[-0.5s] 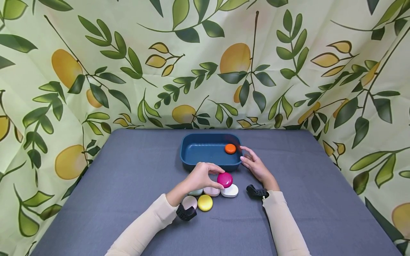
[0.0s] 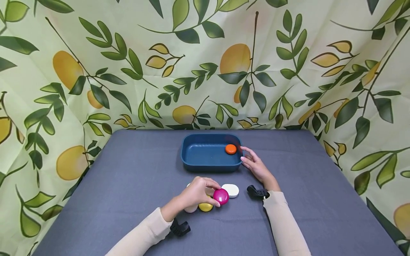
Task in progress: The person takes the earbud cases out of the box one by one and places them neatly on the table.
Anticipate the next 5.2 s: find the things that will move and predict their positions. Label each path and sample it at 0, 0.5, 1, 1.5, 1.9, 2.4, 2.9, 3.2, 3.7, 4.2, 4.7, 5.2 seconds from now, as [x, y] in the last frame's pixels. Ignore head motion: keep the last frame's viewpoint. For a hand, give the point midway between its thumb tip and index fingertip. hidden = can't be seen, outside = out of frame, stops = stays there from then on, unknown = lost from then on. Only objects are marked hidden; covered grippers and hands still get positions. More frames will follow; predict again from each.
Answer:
magenta round earbud case: [221, 196] [220, 202] stops
left hand: [223, 200] [223, 206] [223, 207] [224, 208] [224, 201] [226, 178] [231, 158] [232, 153] [234, 148] [234, 147] [234, 151] [235, 151]

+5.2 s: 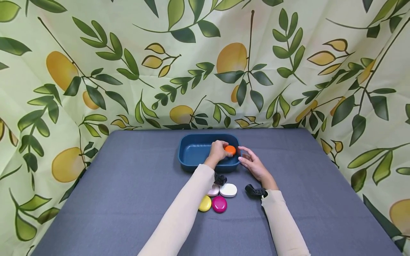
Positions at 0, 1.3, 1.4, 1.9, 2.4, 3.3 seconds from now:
orange round earbud case: [230, 151] [228, 156] [229, 160] [231, 183] [233, 198] [237, 201]
left hand: [233, 150] [231, 156] [231, 160] [234, 184] [237, 202] [237, 207]

